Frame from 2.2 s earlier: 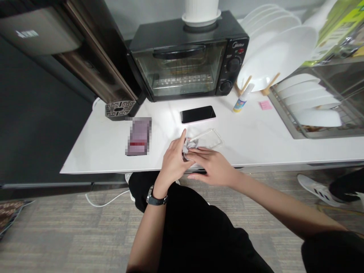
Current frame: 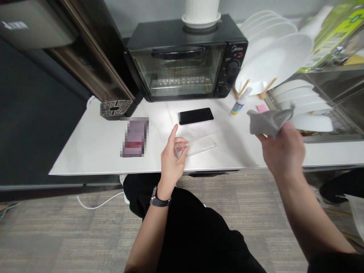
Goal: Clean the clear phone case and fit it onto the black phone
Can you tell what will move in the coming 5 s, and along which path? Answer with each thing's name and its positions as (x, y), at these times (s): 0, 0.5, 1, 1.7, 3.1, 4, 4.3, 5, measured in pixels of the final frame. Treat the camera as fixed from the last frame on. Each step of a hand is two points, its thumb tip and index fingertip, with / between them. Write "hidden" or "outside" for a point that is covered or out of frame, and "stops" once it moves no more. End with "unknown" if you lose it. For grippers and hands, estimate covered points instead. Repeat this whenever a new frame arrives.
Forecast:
clear phone case: (197, 146) (200, 137) (200, 138) (199, 142) (203, 140) (200, 146) (198, 144) (202, 139)
grey cleaning cloth: (270, 123) (185, 146) (186, 150) (207, 138) (193, 152) (212, 141) (207, 140) (196, 150)
left hand: (187, 147)/(177, 125) (187, 149)/(188, 158) (186, 150)/(189, 158) (192, 150)/(196, 148) (189, 152)/(191, 158) (192, 151)/(196, 149) (192, 151)/(196, 151) (189, 152)/(192, 157)
right hand: (284, 122)/(265, 112) (190, 164)/(183, 150) (186, 178)/(185, 153) (192, 165)/(201, 135) (192, 177)/(192, 146) (198, 164)/(204, 135) (195, 165)/(200, 137) (199, 164)/(193, 144)

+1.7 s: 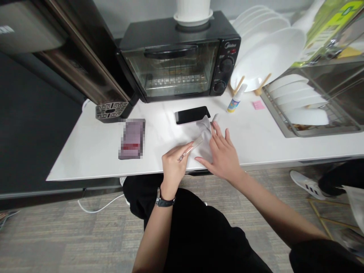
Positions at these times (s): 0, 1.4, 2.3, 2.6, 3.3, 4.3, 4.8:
grey cleaning cloth: (205, 136) (191, 151) (210, 140) (205, 139) (194, 150) (190, 153) (208, 133)
left hand: (190, 150)/(195, 147) (188, 151)/(190, 158) (190, 151)/(194, 149) (190, 151)/(194, 151) (188, 151)/(191, 156) (188, 151)/(191, 156) (189, 151)/(193, 149)
right hand: (191, 164)/(199, 134) (191, 176)/(189, 146) (197, 164)/(201, 134) (194, 164)/(197, 136) (198, 164)/(191, 143) (195, 167)/(190, 146) (199, 158)/(200, 135)

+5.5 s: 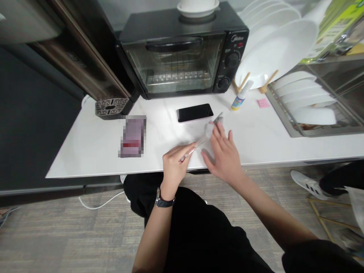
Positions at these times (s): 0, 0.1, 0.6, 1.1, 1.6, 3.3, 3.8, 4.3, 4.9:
clear phone case: (199, 143) (204, 136) (196, 148) (204, 133) hidden hidden hidden hidden hidden
grey cleaning cloth: (210, 133) (192, 136) (205, 141) (227, 128) (204, 144) (193, 137) (189, 139) (186, 147) (193, 143)
left hand: (192, 149)/(196, 150) (190, 149)/(194, 155) (191, 148)/(189, 148) (198, 136)/(201, 131) (194, 141)/(195, 148) (187, 139)/(191, 143) (188, 140)/(191, 140) unknown
right hand: (199, 158)/(203, 133) (195, 165)/(192, 141) (211, 150)/(202, 141) (245, 125)/(236, 126) (214, 143)/(207, 136) (192, 151)/(191, 116) (189, 158)/(186, 113) (185, 160)/(183, 119) (188, 159)/(186, 134)

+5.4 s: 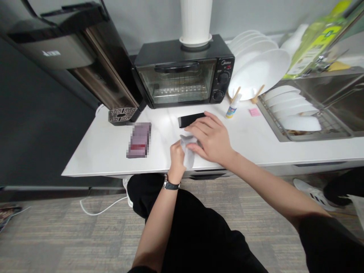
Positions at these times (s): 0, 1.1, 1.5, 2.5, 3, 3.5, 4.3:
clear phone case: hidden hidden hidden hidden hidden (200, 140) (198, 147)
grey cleaning cloth: (189, 148) (194, 142) (190, 140) (190, 140) (200, 136) (211, 133) hidden
left hand: (192, 145)/(188, 154) (188, 148)/(187, 153) (189, 148)/(188, 154) (191, 146)/(190, 152) (191, 145)/(189, 150) (196, 143)/(199, 140) (195, 149)/(199, 153)
right hand: (183, 150)/(182, 133) (195, 124)/(188, 122) (181, 143)/(176, 128) (180, 131)/(187, 136) (175, 138)/(183, 140) (215, 113)/(219, 130) (197, 136)/(194, 126)

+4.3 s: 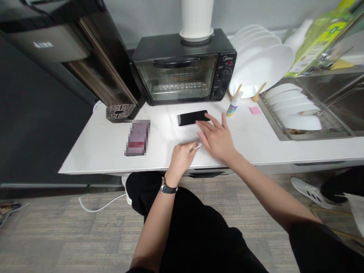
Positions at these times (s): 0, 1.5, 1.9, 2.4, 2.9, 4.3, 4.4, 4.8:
clear phone case: (198, 146) (204, 144) (201, 147) (196, 153) (214, 134) (198, 147) (216, 136) (217, 134)
left hand: (195, 148)/(199, 151) (197, 147)/(202, 149) (192, 149)/(197, 151) (188, 150)/(195, 152) (189, 148)/(193, 151) (194, 148)/(201, 147) (190, 149)/(194, 148) (190, 149)/(194, 151)
right hand: (197, 135)/(195, 124) (201, 130)/(205, 135) (190, 140)/(189, 136) (191, 141)/(186, 134) (175, 145)/(172, 138) (195, 132)/(194, 133) (178, 146)/(177, 142) (184, 142)/(183, 141)

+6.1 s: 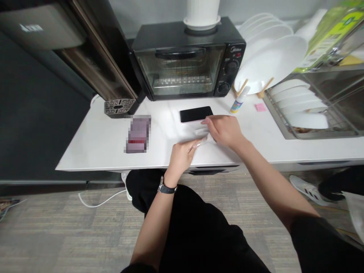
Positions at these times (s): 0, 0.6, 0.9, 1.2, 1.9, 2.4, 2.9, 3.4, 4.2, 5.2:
clear phone case: (204, 140) (204, 135) (202, 133) hidden hidden hidden hidden (207, 131) hidden (203, 142)
grey cleaning cloth: (202, 131) (224, 130) (254, 123) (214, 143) (207, 147) (207, 147) (213, 144) (226, 140) (216, 138) (219, 125)
left hand: (197, 145)/(203, 146) (196, 139)/(198, 137) (197, 133)/(199, 132) (206, 140)/(212, 140) (206, 146)/(205, 153) (199, 147)/(203, 154) (204, 144)/(208, 149) (208, 142)/(211, 147) (205, 139)/(207, 142) (196, 153)/(189, 126)
right hand: (205, 120)/(204, 125) (237, 108)/(220, 125) (292, 99)/(255, 116) (225, 125)/(215, 133) (204, 131)/(191, 135) (206, 130)/(189, 130) (219, 126)/(194, 125) (224, 125)/(197, 123) (219, 119)/(200, 132) (224, 126)/(219, 123)

